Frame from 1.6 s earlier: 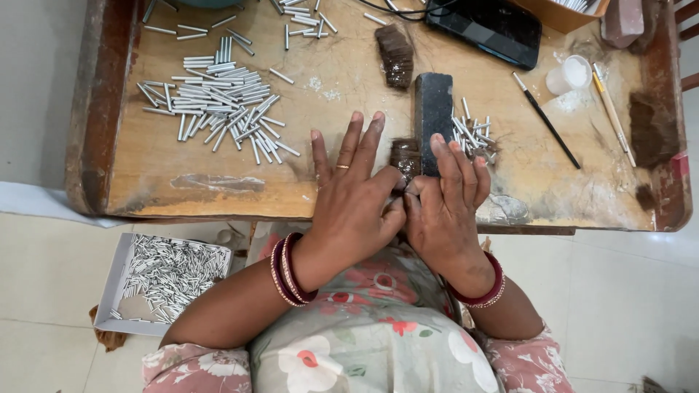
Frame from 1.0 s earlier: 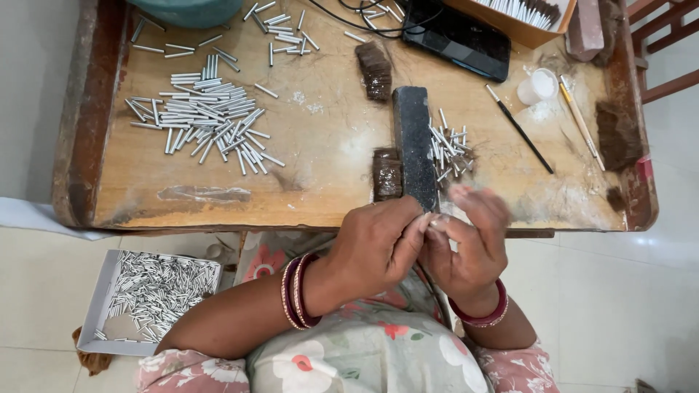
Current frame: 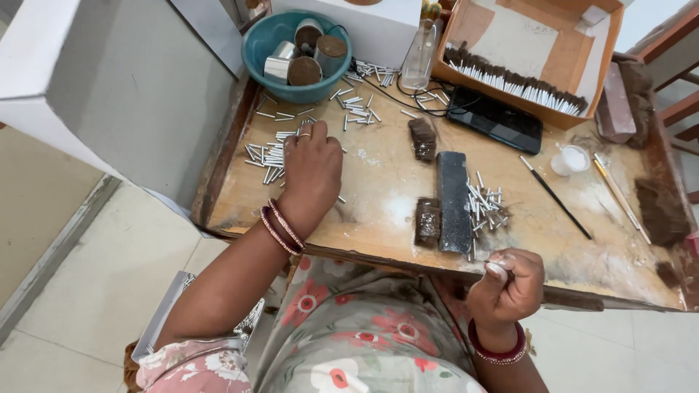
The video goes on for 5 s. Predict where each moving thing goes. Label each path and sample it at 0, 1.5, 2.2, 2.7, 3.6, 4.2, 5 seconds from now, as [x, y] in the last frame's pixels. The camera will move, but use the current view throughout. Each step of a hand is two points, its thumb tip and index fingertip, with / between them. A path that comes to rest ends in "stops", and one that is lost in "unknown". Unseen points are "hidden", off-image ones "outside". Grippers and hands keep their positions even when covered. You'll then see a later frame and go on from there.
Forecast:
small silver metal tube: hidden [473, 277] [470, 281] [465, 265] [507, 261] stops
left hand: [328, 160]/[329, 153] [457, 263]/[462, 260] [455, 271]/[463, 269] [448, 251]/[451, 244] [376, 227]/[358, 188] [412, 252]/[408, 240] [445, 260]/[439, 261]
right hand: [492, 265]/[502, 260] [479, 274]/[493, 277] [470, 274]/[481, 275] [471, 257]/[480, 261] [430, 247]/[436, 242] [426, 245]/[431, 244] [444, 273]/[455, 255]

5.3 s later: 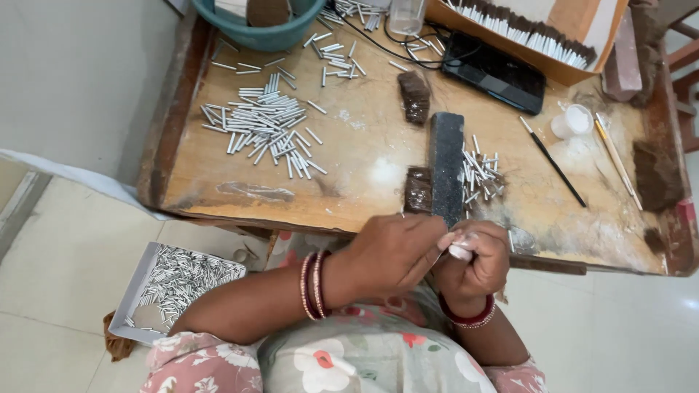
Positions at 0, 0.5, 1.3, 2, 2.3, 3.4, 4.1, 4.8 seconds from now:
small silver metal tube: hidden hidden [479, 241] [476, 249] [475, 257] hidden hidden hidden
left hand: [439, 236]/[429, 233] [324, 106]/[335, 96] [462, 232]/[464, 230] [457, 245]/[460, 242] [458, 249]/[460, 247] [394, 201]/[360, 152] [409, 223]/[405, 212] [453, 242]/[445, 247]
right hand: [454, 236]/[461, 238] [501, 240]/[505, 234] [497, 257]/[501, 246] [483, 251]/[498, 253] [469, 251]/[487, 251] [427, 225]/[431, 218] [424, 214]/[429, 213] [453, 252]/[462, 239]

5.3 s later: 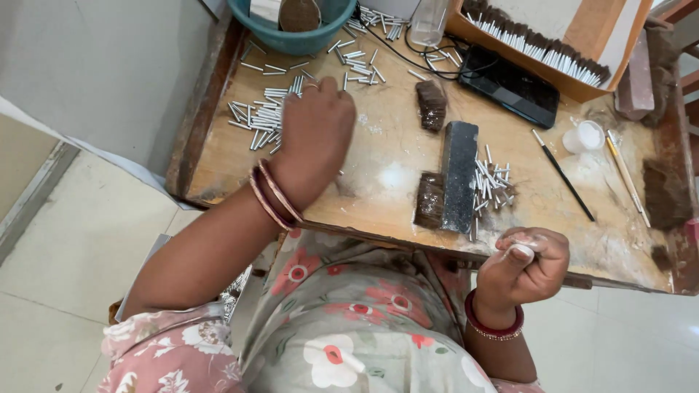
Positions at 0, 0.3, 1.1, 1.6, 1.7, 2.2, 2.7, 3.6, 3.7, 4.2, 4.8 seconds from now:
small silver metal tube: hidden hidden [487, 244] [486, 250] [483, 247] [483, 260] [477, 258] hidden hidden hidden hidden
left hand: [331, 126]/[335, 115] [318, 119]/[320, 109] [470, 234]/[474, 233] [471, 243]/[473, 240] [467, 244]/[470, 239] [466, 251]/[467, 248] [463, 255]/[466, 254] [459, 240]/[436, 173] [442, 226]/[419, 166] [417, 227]/[420, 199] [449, 240]/[439, 227]
right hand: [522, 248]/[523, 241] [516, 250]/[521, 242] [507, 260]/[504, 251] [485, 253]/[503, 255] [469, 267]/[505, 249] [483, 255]/[495, 257] [474, 256]/[487, 256] [463, 225]/[471, 219] [448, 233]/[464, 227] [429, 223]/[434, 223] [466, 251]/[477, 250]

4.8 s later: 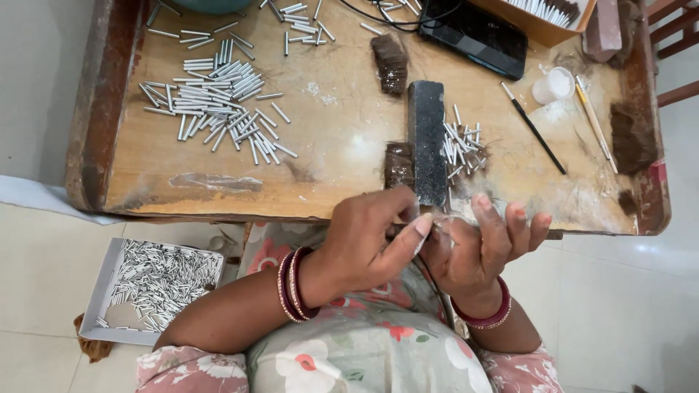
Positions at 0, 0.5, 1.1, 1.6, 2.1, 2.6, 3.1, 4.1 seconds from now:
small silver metal tube: hidden hidden hidden hidden hidden [462, 221] [468, 234] [454, 240]
left hand: [422, 223]/[410, 209] [424, 232]/[419, 230] [421, 236]/[418, 239] [251, 114]/[256, 109] [344, 168]/[357, 155] [446, 215]/[447, 212] [451, 228]/[453, 223] [439, 239]/[445, 230]
right hand: [441, 231]/[452, 227] [452, 231]/[447, 231] [418, 231]/[430, 230] [484, 231]/[487, 219] [481, 232]/[484, 223] [485, 236]/[480, 225] [479, 237]/[500, 240] [455, 233]/[465, 232]

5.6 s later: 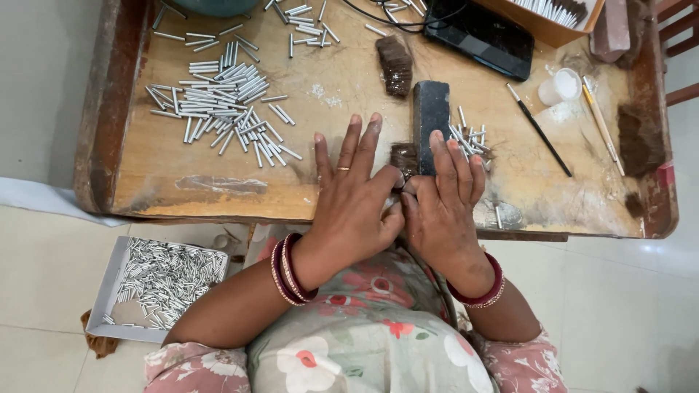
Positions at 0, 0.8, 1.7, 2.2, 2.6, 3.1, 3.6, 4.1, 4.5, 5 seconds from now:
small silver metal tube: hidden hidden hidden [464, 215] [469, 226] [471, 232] [471, 242] [468, 235] hidden hidden
left hand: [393, 206]/[392, 178] [444, 231]/[438, 232] [292, 102]/[292, 93] [449, 208]/[453, 205] [450, 215]/[456, 214] [454, 227]/[458, 223] [453, 236]/[455, 233] [450, 226]/[452, 214] [406, 215]/[413, 172] [414, 191]/[397, 130]
right hand: [406, 192]/[413, 189] [440, 236]/[455, 225] [488, 222]/[494, 216] [482, 236]/[478, 226] [488, 244]/[491, 231] [465, 245]/[499, 233] [468, 240]/[486, 238] [470, 223]/[480, 226] [442, 200]/[448, 189] [429, 203]/[441, 196]

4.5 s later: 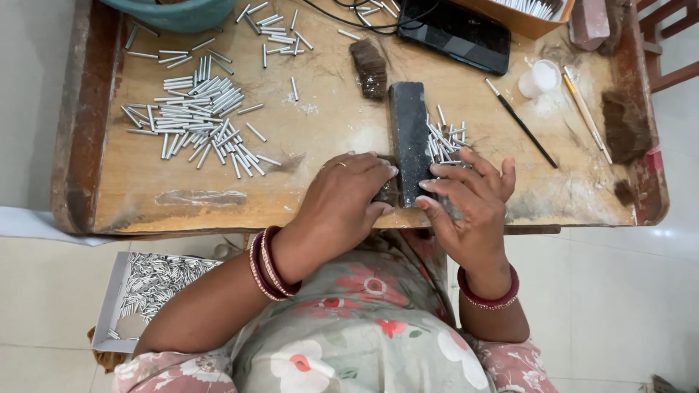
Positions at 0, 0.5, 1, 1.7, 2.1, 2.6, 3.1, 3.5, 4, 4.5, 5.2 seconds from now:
left hand: [386, 216]/[390, 173] [382, 193]/[362, 133] [373, 211]/[371, 189] [418, 224]/[415, 224] [391, 226]/[390, 225] [405, 228]/[406, 236] [224, 95]/[229, 90] [233, 123]/[221, 114] [358, 177]/[366, 155] [421, 210]/[426, 208] [420, 227]/[426, 222]
right hand: [420, 199]/[425, 188] [405, 203]/[416, 196] [392, 196]/[394, 197] [435, 233]/[444, 227] [452, 223]/[444, 222] [405, 232]/[420, 221] [465, 218]/[470, 209] [454, 226]/[453, 226] [445, 232]/[448, 228] [462, 233]/[460, 221] [424, 250]/[463, 228]

